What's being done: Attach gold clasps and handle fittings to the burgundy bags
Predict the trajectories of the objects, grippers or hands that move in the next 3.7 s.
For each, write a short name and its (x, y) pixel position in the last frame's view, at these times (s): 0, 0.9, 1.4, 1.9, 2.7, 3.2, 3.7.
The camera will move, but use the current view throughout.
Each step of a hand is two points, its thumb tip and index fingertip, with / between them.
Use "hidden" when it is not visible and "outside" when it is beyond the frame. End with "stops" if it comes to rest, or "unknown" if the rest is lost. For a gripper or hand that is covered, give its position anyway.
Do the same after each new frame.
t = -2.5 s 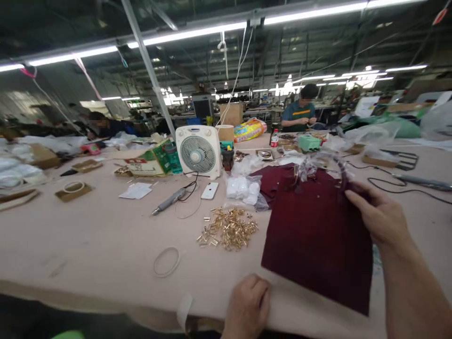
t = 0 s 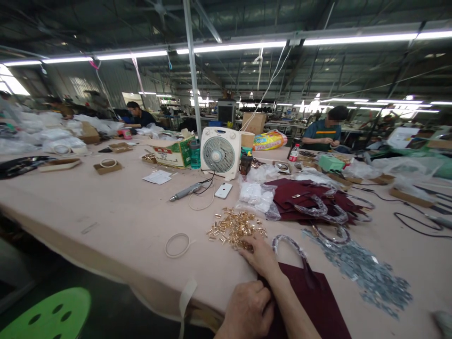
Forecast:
burgundy bag panel with wrapped handle: (307, 303) (307, 303) (303, 328) (299, 318) (300, 318) (304, 323) (306, 320)
small gold pronged clasp: hidden (267, 242) (292, 277) (295, 271) (283, 270) (296, 276) (296, 275)
left hand: (270, 305)/(270, 306) (270, 299)/(272, 305) (272, 280)/(269, 265) (264, 261)/(262, 258) (273, 271)/(266, 252) (271, 267)/(272, 267) (265, 258)/(267, 267)
right hand: (243, 251)/(241, 241) (269, 245)/(267, 244) (290, 279)/(292, 276) (296, 273)/(296, 272) (286, 273)/(285, 270) (301, 273)/(299, 269) (303, 274)/(299, 269)

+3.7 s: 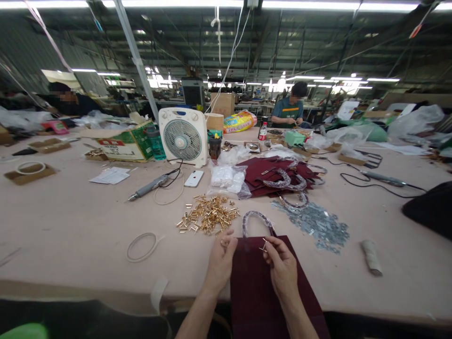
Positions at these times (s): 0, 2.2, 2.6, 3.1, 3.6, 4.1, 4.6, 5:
small gold pronged clasp: (263, 246) (256, 247) (257, 247) (248, 247) (245, 247) (251, 249) stops
left hand: (234, 238)/(236, 246) (194, 270)/(183, 251) (243, 248)/(241, 246) (233, 243)/(234, 236) (233, 243)/(234, 236) (245, 252)/(249, 241) (250, 256)/(251, 248) (244, 250)/(245, 241)
right hand: (268, 243)/(266, 239) (260, 245)/(258, 243) (260, 245)/(258, 242) (250, 246)/(249, 241) (245, 246)/(246, 244) (254, 248)/(251, 244) (254, 249)/(250, 247) (254, 246)/(252, 244)

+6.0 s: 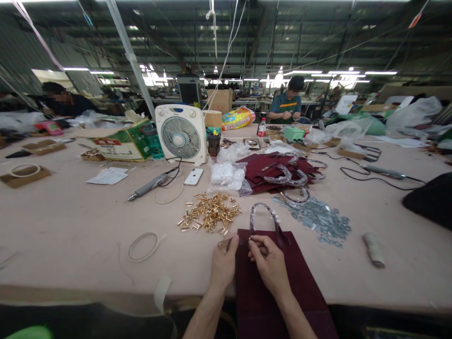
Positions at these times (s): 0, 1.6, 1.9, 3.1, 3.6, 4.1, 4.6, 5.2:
burgundy bag panel with wrapped handle: (275, 282) (280, 289) (280, 293) (280, 291) (286, 273) (281, 265) (274, 271) (272, 268)
small gold pronged clasp: (249, 241) (244, 251) (245, 252) (245, 250) hidden hidden hidden hidden
left hand: (237, 237)/(241, 237) (120, 275)/(114, 275) (114, 278)/(114, 275) unknown
right hand: (250, 242)/(251, 239) (248, 248)/(248, 254) (248, 249)/(248, 257) (249, 249)/(249, 256) (268, 242)/(268, 231) (270, 239)/(269, 230) (277, 229)/(274, 222) (241, 216)/(237, 211)

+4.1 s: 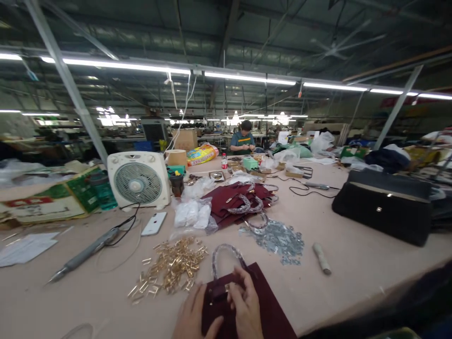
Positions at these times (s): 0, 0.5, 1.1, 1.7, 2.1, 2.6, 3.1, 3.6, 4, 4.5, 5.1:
burgundy bag panel with wrapped handle: (244, 309) (241, 318) (241, 315) (244, 315) (243, 312) (242, 312) (242, 314) (244, 315) (244, 316) (240, 316) (238, 323)
small gold pronged clasp: hidden hidden hidden hidden hidden hidden hidden hidden hidden (200, 259) (198, 278)
right hand: (232, 281)/(234, 269) (237, 267)/(235, 259) (205, 261)/(201, 256) (198, 272)/(195, 270) (193, 275)/(190, 262) (190, 268)/(190, 265) (192, 267)/(190, 266) (198, 272)/(191, 275) (194, 275)/(194, 277) (202, 261)/(203, 262) (201, 281)/(200, 278)

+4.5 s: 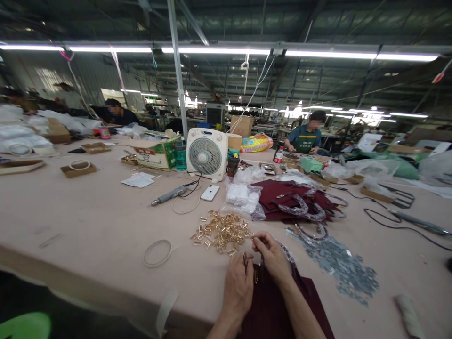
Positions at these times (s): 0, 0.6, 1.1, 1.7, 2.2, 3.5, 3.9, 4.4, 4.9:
burgundy bag panel with wrapped handle: (284, 307) (280, 311) (281, 311) (283, 317) (283, 320) (290, 336) (290, 336) outside outside
small gold pronged clasp: (252, 236) (248, 251) (251, 249) (256, 256) (255, 254) (283, 257) (327, 289) (326, 293) (324, 294)
left hand: (250, 261)/(254, 258) (246, 259)/(248, 245) (246, 259)/(251, 247) (253, 262)/(252, 250) (256, 265)/(252, 251) (245, 252)/(239, 242) (249, 254)/(239, 241) (270, 269)/(284, 270) (302, 287)/(307, 285)
right hand: (255, 240)/(253, 240) (252, 255)/(248, 253) (252, 255)/(246, 251) (258, 253)/(252, 259) (259, 254)/(254, 256) (290, 261)/(282, 259) (334, 293)/(325, 289) (332, 298)/(324, 294) (332, 300)/(323, 297)

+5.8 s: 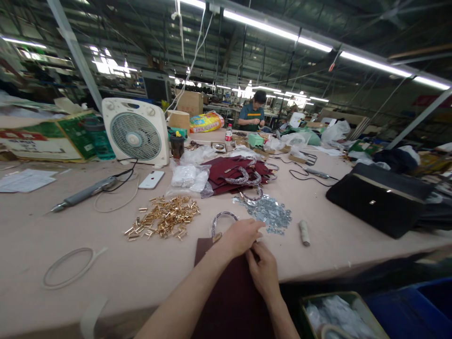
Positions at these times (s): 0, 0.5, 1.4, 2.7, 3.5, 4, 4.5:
small gold pronged clasp: (254, 239) (255, 238) (255, 243) (254, 246) (251, 247) (248, 246) hidden
left hand: (259, 233)/(266, 229) (245, 249)/(247, 237) (252, 247)/(253, 249) (245, 234)/(237, 233) (250, 239)/(246, 245) (246, 238)/(241, 246) (245, 239)/(241, 247)
right hand: (248, 248)/(244, 247) (256, 239)/(255, 237) (256, 239)/(255, 239) (255, 245)/(254, 244) (256, 251)/(253, 248) (252, 251)/(249, 248) (247, 252)/(245, 246)

